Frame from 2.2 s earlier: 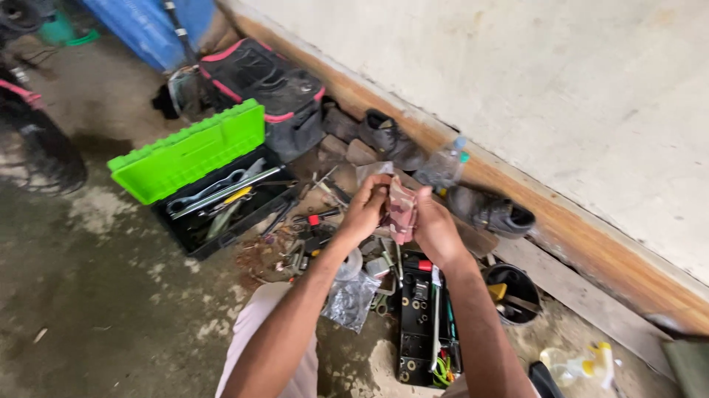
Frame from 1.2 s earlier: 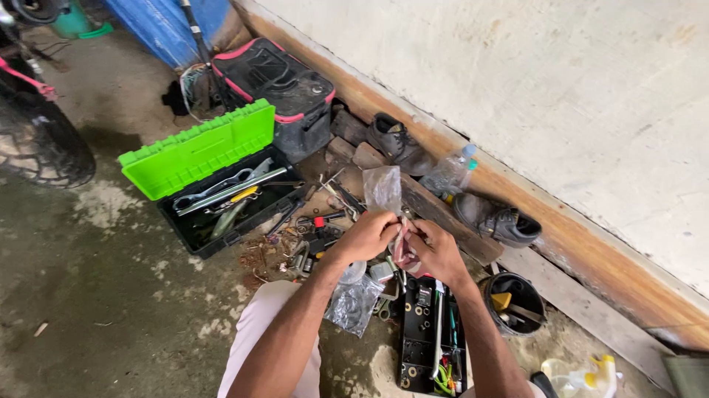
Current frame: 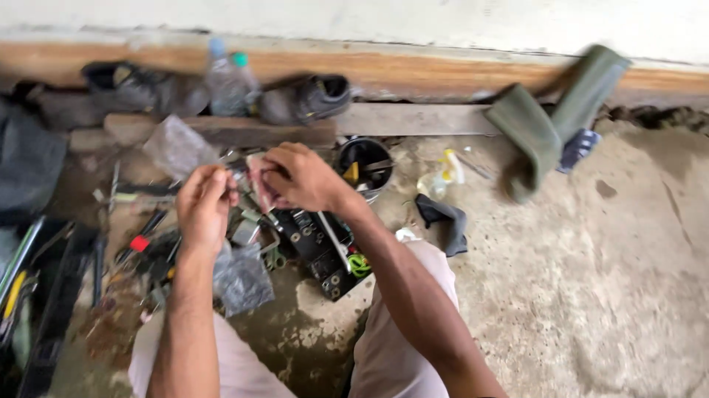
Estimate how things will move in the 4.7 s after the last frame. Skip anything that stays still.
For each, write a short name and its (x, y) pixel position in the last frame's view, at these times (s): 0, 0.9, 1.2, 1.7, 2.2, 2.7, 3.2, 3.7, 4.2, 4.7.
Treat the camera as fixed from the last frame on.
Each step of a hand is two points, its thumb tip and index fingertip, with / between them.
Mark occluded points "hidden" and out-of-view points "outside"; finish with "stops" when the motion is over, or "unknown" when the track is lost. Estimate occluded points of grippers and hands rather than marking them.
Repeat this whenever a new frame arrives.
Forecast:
pink patterned rag: (261, 182) (272, 179) (259, 200) (208, 195) (188, 225) (201, 214) (207, 202) (194, 214) (208, 203) (205, 211)
left hand: (221, 173)/(224, 172) (242, 172)/(242, 178) (244, 183)/(248, 187) (171, 195)/(175, 196) (169, 229)/(173, 226) (180, 220)/(189, 222) (169, 202)/(183, 210) (163, 202)/(175, 206) (172, 211)/(185, 213) (156, 200)/(175, 201)
right hand: (269, 177)/(268, 169) (276, 174)/(277, 167) (258, 194)/(254, 183) (208, 187)/(204, 180) (188, 222)/(177, 217) (199, 205)/(187, 202) (206, 197)/(200, 189) (193, 208)/(183, 203) (209, 197)/(204, 190) (213, 208)/(208, 201)

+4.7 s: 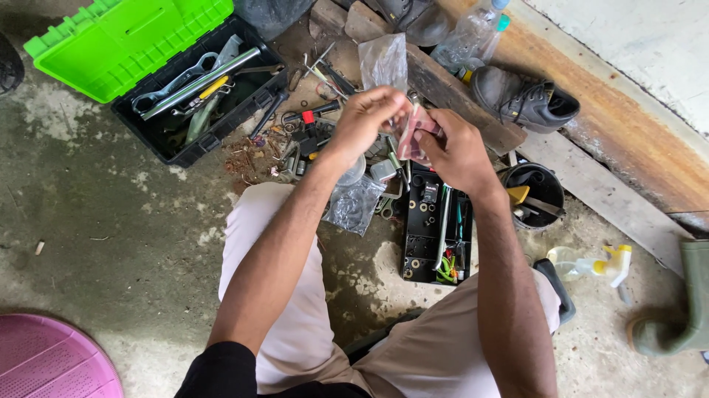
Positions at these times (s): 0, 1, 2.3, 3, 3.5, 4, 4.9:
pink patterned rag: (414, 133) (419, 128) (422, 131) (426, 137) (430, 148) (440, 150) (442, 129)
thin black O-ring: (412, 102) (413, 98) (409, 110) (418, 115) (398, 80) (439, 116) (426, 121)
left hand: (401, 97)/(408, 108) (405, 93)/(408, 99) (400, 89)/(402, 103) (415, 98)/(416, 105) (379, 71)/(388, 79) (425, 113)/(431, 121) (419, 111)/(419, 121)
right hand: (422, 135)/(425, 126) (424, 128)/(424, 116) (428, 135)/(428, 124) (425, 140)/(431, 136) (417, 153)/(431, 150) (430, 121)/(433, 134) (432, 141)/(438, 131)

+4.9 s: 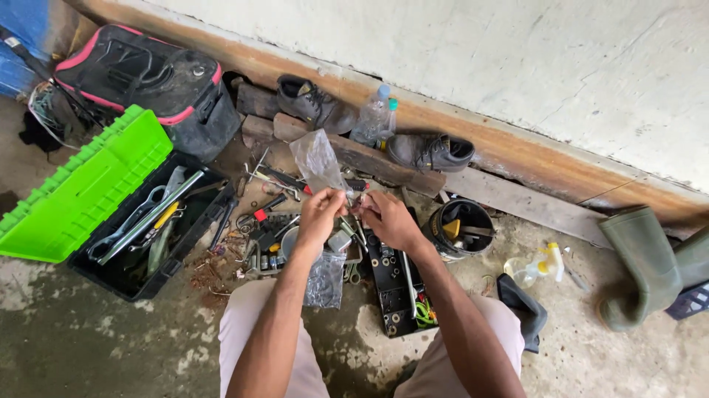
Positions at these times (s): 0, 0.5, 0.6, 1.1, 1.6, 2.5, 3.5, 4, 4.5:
pink patterned rag: (367, 201) (368, 212) (368, 212) (372, 207) (362, 214) (380, 221) (371, 226) (397, 259) (390, 273)
thin black O-ring: (352, 200) hidden hidden hidden hidden (355, 205) (347, 216) (348, 227) (358, 232)
left hand: (343, 195)/(346, 202) (363, 216)/(362, 220) (362, 215)/(363, 218) (361, 215)/(362, 217) (352, 210)/(354, 214) (350, 208)/(355, 212) (342, 208)/(342, 214) (342, 211)/(344, 220) (354, 227)/(354, 231)
right hand: (363, 213)/(365, 204) (368, 223)/(369, 210) (370, 224)/(369, 209) (376, 217)/(377, 209) (363, 225)/(368, 221) (385, 198)/(374, 191) (358, 237)/(356, 212) (382, 255)/(380, 243) (364, 237)/(361, 227)

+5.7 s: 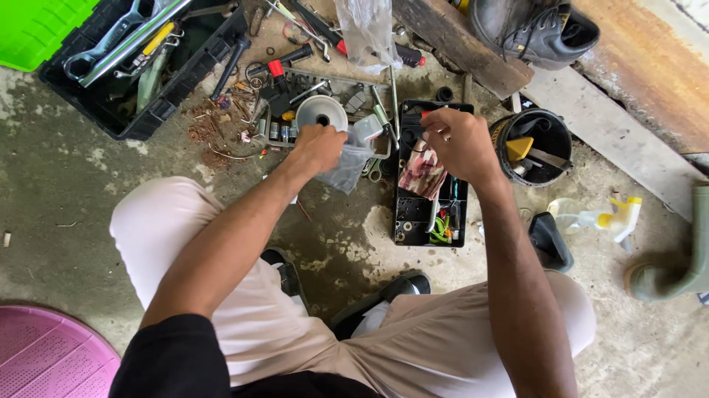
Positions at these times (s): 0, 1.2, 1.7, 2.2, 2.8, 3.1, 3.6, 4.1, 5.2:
thin black O-ring: (421, 143) (359, 133) hidden hidden hidden hidden hidden hidden hidden
small clear bag of O-rings: (347, 165) (357, 147) (360, 141) (352, 153) (361, 155) (358, 161) (371, 150) stops
left hand: (334, 155)/(337, 148) (346, 143)/(345, 134) (345, 141)/(343, 133) (341, 149)/(338, 142) (314, 145)/(311, 138) (287, 147)/(280, 138) (248, 129)/(235, 106) (242, 114)/(232, 96) (248, 131)/(241, 102)
right hand: (427, 135)/(420, 121) (372, 137)/(361, 130) (374, 126)/(366, 120) (373, 155)/(370, 151) (377, 154)/(374, 142) (359, 149)/(354, 138) (294, 127)/(286, 111) (256, 101)/(252, 84) (263, 119)/(264, 107)

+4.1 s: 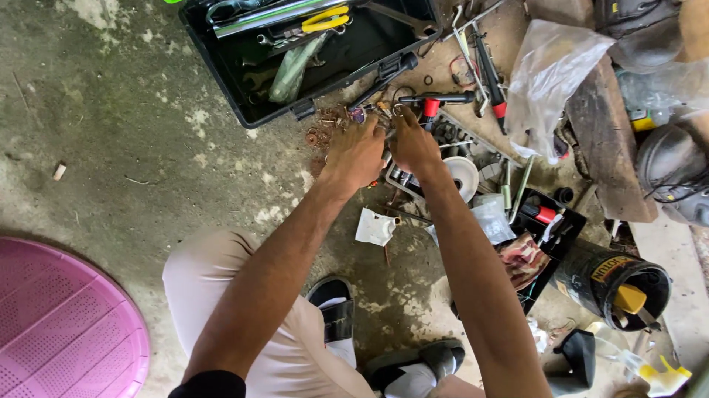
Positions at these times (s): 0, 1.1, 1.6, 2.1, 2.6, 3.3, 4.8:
thin black O-ring: hidden hidden hidden hidden (459, 228) (532, 327) (567, 341)
left hand: (384, 163)/(379, 136) (373, 174)/(380, 140) (381, 177)/(382, 151) (405, 177)/(406, 146) (472, 221)/(468, 222) (539, 322)/(531, 322) (624, 349)/(590, 343)
right hand: (392, 141)/(392, 118) (418, 194)/(417, 173) (380, 180)/(374, 153) (387, 171)/(383, 163) (468, 229)/(467, 220) (551, 324)/(546, 319) (570, 326)/(566, 315)

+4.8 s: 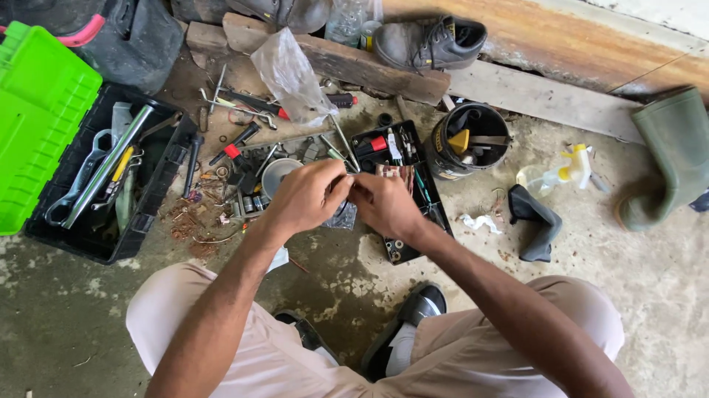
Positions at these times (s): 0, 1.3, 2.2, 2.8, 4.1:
pink patterned rag: (397, 177) (397, 177) (397, 177) (390, 185) (371, 183)
thin black O-ring: (343, 203) (380, 192) (309, 196) (290, 200) hidden
left hand: (347, 176)/(338, 191) (380, 187)/(388, 188) (307, 200)/(314, 185) (286, 214)/(286, 195) (353, 181)/(356, 174)
right hand: (356, 193)/(346, 189) (434, 223)/(433, 217) (414, 220)/(408, 201) (396, 194)/(394, 193) (364, 187)/(375, 183)

